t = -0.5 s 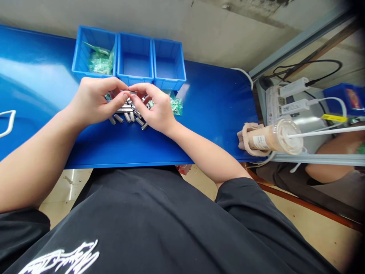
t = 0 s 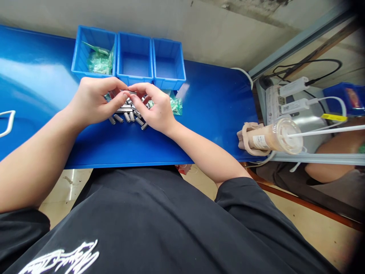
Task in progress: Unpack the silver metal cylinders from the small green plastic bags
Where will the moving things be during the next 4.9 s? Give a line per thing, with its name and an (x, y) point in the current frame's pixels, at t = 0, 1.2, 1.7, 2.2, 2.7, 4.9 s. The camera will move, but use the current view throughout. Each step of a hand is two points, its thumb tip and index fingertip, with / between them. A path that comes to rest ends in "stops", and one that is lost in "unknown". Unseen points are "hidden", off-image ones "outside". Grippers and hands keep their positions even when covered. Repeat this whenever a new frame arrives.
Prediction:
silver metal cylinder: (129, 93) (128, 90) (128, 90) (134, 88) (116, 73) (131, 67)
left hand: (128, 94)/(127, 93) (128, 94)/(127, 88) (128, 90)/(126, 96) (136, 94)/(131, 87) (113, 72)/(112, 72) (125, 87)/(127, 84)
right hand: (131, 93)/(127, 89) (131, 92)/(126, 87) (130, 92)/(126, 89) (131, 88)/(130, 82) (130, 98)/(123, 90) (131, 144)/(135, 144)

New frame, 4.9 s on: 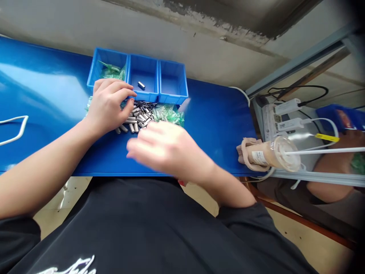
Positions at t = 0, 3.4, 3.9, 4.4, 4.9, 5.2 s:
left hand: (133, 101)/(135, 98) (139, 108)/(140, 103) (138, 107)/(140, 103) (140, 110)/(137, 100) (142, 113)/(135, 99) (142, 115)/(138, 103)

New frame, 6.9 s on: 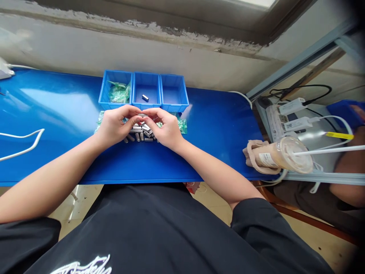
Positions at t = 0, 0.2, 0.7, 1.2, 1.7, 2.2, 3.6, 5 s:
silver metal cylinder: (142, 116) (137, 115) (143, 118) (142, 118) (143, 116) (146, 114) (150, 110) (156, 96)
right hand: (142, 118)/(139, 113) (137, 118)/(134, 116) (144, 118)/(143, 115) (143, 121)/(140, 115) (143, 119)/(141, 114) (143, 119)/(142, 114) (150, 106)/(147, 96) (157, 120)/(147, 119)

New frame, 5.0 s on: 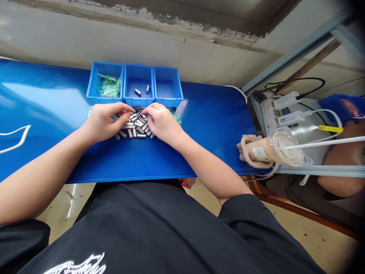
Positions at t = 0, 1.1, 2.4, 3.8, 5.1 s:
small green plastic bag of cylinders: hidden (138, 114) (135, 96) stops
left hand: (129, 114)/(133, 113) (132, 114)/(131, 114) (129, 107)/(129, 106) (128, 109)/(130, 110) (129, 110)/(131, 110)
right hand: (151, 115)/(141, 114) (146, 109)/(136, 107) (143, 112)/(138, 110) stops

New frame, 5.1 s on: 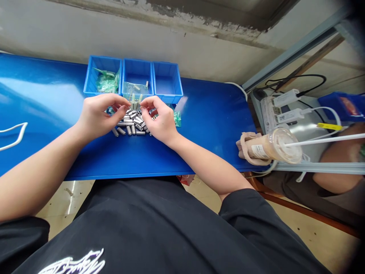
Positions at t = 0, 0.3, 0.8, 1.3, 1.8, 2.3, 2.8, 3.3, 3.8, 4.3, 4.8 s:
small green plastic bag of cylinders: (135, 95) (135, 95) (135, 95) (135, 96) (134, 102) (133, 102) (136, 97) (134, 103) stops
left hand: (128, 106)/(130, 107) (128, 106)/(129, 108) (129, 105)/(129, 108) (128, 106)/(124, 87) (125, 103)/(124, 101) (123, 105)/(126, 99) (120, 104)/(129, 99) (123, 105)/(125, 97) (122, 106)/(124, 85) (123, 104)/(127, 93) (122, 104)/(126, 94)
right hand: (142, 109)/(139, 107) (142, 109)/(138, 107) (142, 108)/(140, 101) (143, 106)/(140, 98) (142, 103)/(141, 103) (142, 100)/(140, 100) (143, 105)/(142, 101) (143, 105)/(145, 103) (143, 105)/(143, 96) (142, 105)/(141, 98) (142, 105)/(143, 103)

